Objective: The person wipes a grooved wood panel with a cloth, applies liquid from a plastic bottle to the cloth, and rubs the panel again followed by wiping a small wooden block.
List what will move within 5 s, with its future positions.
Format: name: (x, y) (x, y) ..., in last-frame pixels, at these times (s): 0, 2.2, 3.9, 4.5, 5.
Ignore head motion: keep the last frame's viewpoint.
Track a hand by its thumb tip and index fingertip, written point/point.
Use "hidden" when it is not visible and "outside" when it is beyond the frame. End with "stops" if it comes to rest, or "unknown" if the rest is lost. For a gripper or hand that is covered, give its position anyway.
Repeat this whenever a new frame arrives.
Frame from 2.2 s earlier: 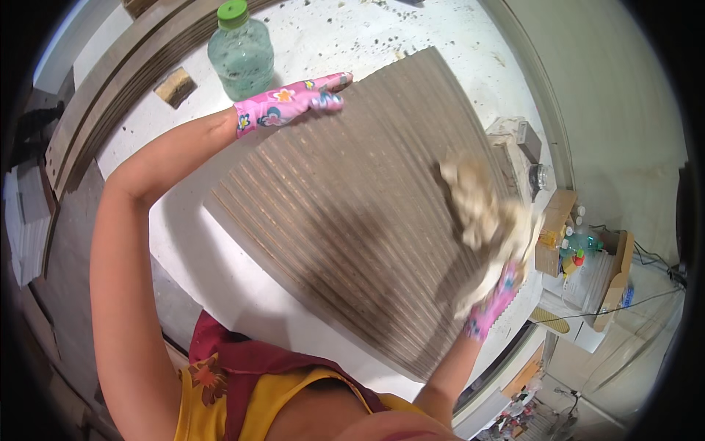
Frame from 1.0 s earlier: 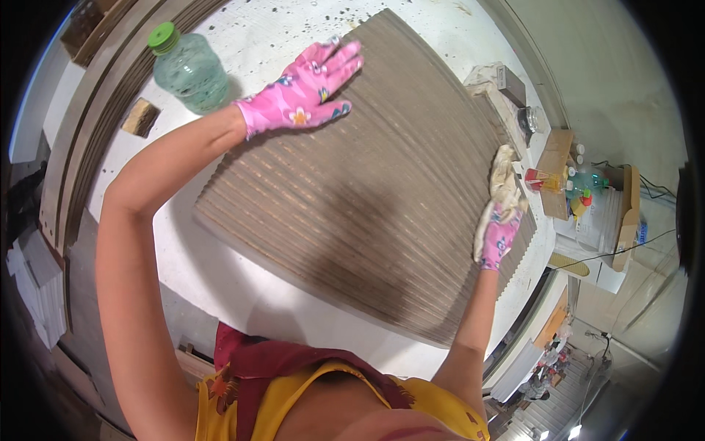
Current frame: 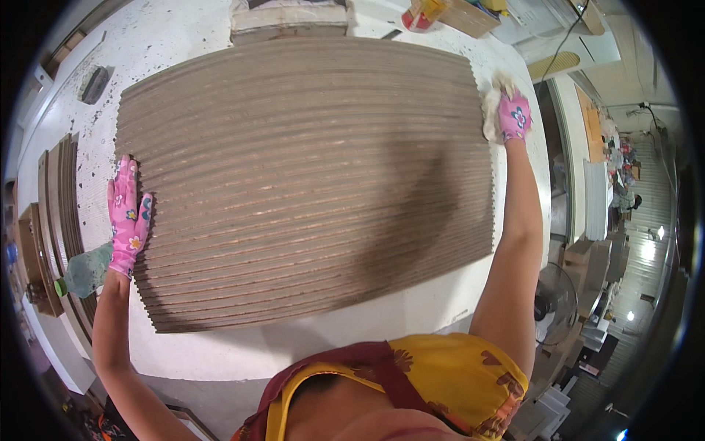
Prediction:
stained cream cloth: (498, 105) (461, 206) (202, 295) (178, 285) (417, 132)
left hand: (143, 193)/(133, 161) (251, 322)/(251, 277) (188, 322)/(145, 308) (196, 311)/(167, 283) (191, 328)/(143, 286)
right hand: (499, 94)/(502, 83) (449, 240)/(450, 217) (221, 298)/(206, 275) (215, 313)/(188, 281) (425, 138)/(424, 123)

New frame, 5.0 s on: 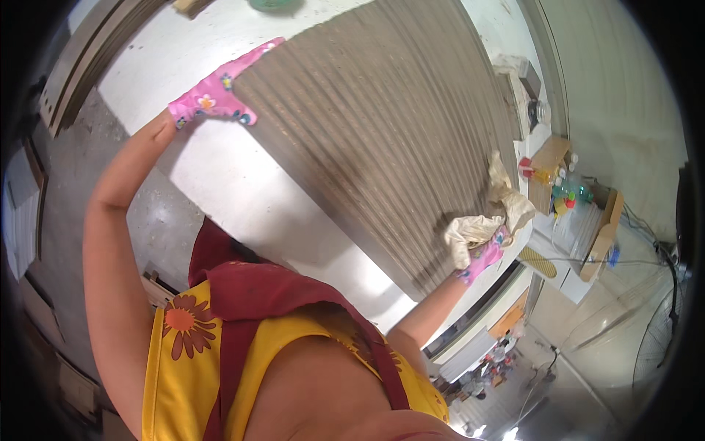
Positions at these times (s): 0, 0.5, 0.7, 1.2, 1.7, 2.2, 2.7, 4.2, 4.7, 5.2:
stained cream cloth: (490, 215) (395, 68) (401, 35) (504, 202) (513, 174) (452, 11) (466, 95) (460, 245) (444, 298) (447, 263)
left hand: (262, 120)/(277, 41) (260, 120)/(273, 42) (261, 115)/(269, 49) (243, 114)/(245, 52) (251, 118)/(255, 52) (256, 120)/(262, 54) (239, 114)/(246, 54) (240, 107)/(280, 54) (238, 107)/(283, 54) (248, 110)/(291, 53)
right hand: (493, 222)/(494, 215) (399, 43)/(411, 29) (402, 4)/outside (500, 216)/(508, 214) (505, 147)/(511, 154) outside (459, 122)/(470, 107) (448, 261)/(457, 255) (456, 310)/(462, 300) (443, 255)/(459, 257)

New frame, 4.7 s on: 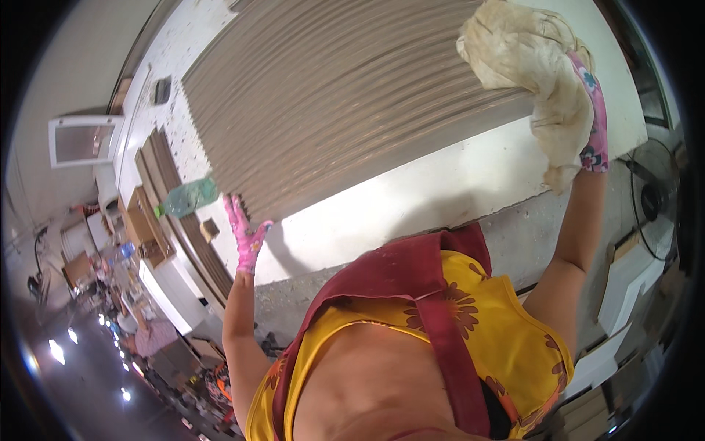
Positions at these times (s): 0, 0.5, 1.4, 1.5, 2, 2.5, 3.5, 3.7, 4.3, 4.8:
stained cream cloth: (534, 72) (491, 46) (496, 81) (497, 83) (494, 83) (500, 85) (490, 171) (488, 167) (430, 178) (435, 169)
left hand: (272, 222)/(235, 197) (278, 215)/(237, 190) (274, 213)/(235, 216) (274, 211)/(235, 215) (273, 206)/(237, 212) (270, 208)/(238, 211) (395, 202)/(363, 193) (445, 211)/(423, 185) (403, 188)/(385, 163) (400, 182)/(386, 159)
right hand: (555, 62)/(551, 43) (477, 49)/(485, 26) (497, 80)/(500, 60) (499, 80)/(502, 61) (494, 81)/(498, 55) (496, 75)/(500, 52) (498, 168)/(489, 150) (490, 160)/(484, 142) (465, 180)/(466, 175) (493, 186)/(484, 156)

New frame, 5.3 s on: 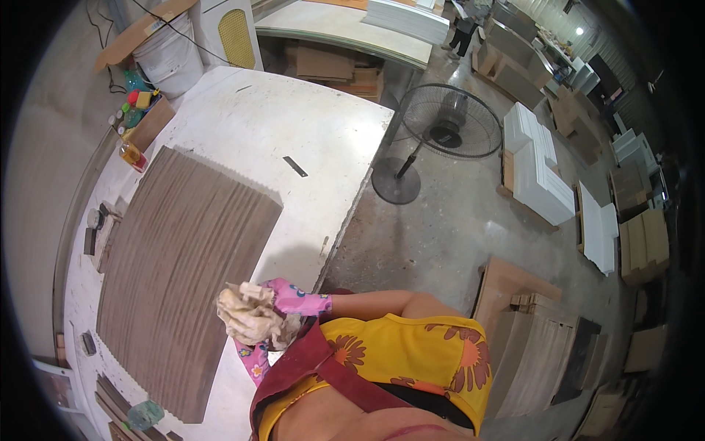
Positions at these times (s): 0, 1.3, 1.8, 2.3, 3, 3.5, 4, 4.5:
stained cream cloth: (253, 316) (224, 342) (224, 335) (235, 321) (215, 325) (215, 317) (210, 319) (221, 311)
left hand: (249, 339)/(234, 331) (245, 345)/(236, 337) (242, 350)/(234, 342) (215, 361)/(213, 355) (203, 375)/(196, 378) (194, 390)/(184, 388) (195, 418)/(186, 416) (207, 399)/(182, 409)
right hand: (259, 309)/(252, 302) (240, 337)/(241, 336) (256, 299)/(247, 297) (275, 248)/(270, 247) (228, 231)/(223, 229) (229, 204)/(224, 200) (208, 217)/(203, 213) (187, 284)/(180, 281)

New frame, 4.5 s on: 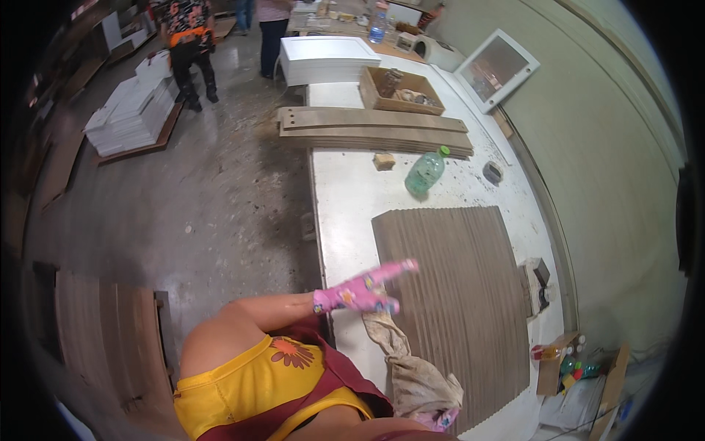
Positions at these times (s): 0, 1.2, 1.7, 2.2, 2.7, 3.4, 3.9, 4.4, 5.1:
stained cream cloth: (416, 377) (377, 322) (381, 320) (414, 339) (417, 330) (399, 319) (369, 293) (374, 293) (371, 319)
left hand: (395, 312)/(410, 264) (386, 320)/(392, 316) (386, 346)/(403, 334) (378, 304)/(391, 288) (368, 285)/(382, 274) (337, 257)/(346, 251) (328, 257)/(334, 252) (338, 241)/(348, 235) (330, 223)/(324, 194)
right hand: (457, 383)/(463, 374) (389, 356)/(393, 347) (393, 352)/(395, 343) (451, 383)/(459, 378) (450, 400)/(466, 397) (462, 407)/(470, 399) (396, 342)/(413, 331) (405, 320)/(409, 312) outside

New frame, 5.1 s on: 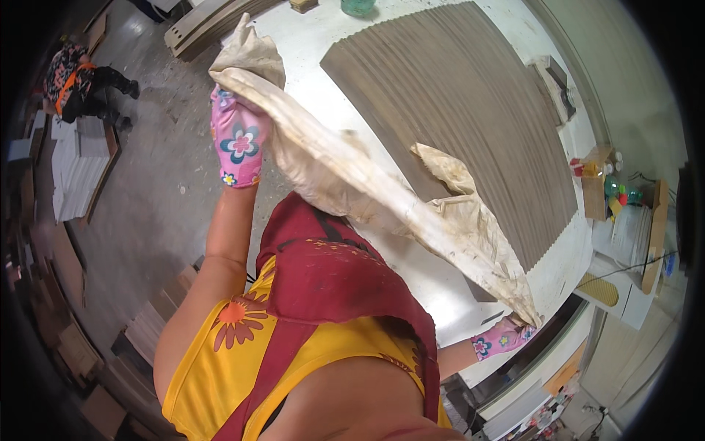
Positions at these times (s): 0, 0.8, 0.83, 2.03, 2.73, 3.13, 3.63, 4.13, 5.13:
stained cream cloth: (369, 182) (383, 170) (382, 168) (421, 191) (360, 160) (429, 190) (447, 190) (455, 176) (445, 178)
plastic bottle with green cap: (358, 6) (358, 6) (358, 6) (358, 6) (358, 6) (358, 6) (358, 6) (358, 6) outside
left hand: (263, 99)/(236, 76) (303, 66)/(294, 38) (304, 70)/(296, 41) (401, 229)/(412, 137) (389, 172)/(410, 117) (451, 262)/(485, 192) (422, 211)/(431, 169) (389, 64)/(359, 23) outside
right hand: (531, 324)/(538, 315) (488, 267)/(501, 261) (486, 263)/(501, 257) (493, 241)/(493, 213) (471, 236)/(494, 216) (427, 223)/(437, 205) (418, 210)/(439, 188) (438, 185)/(468, 164) (422, 175)/(441, 157)

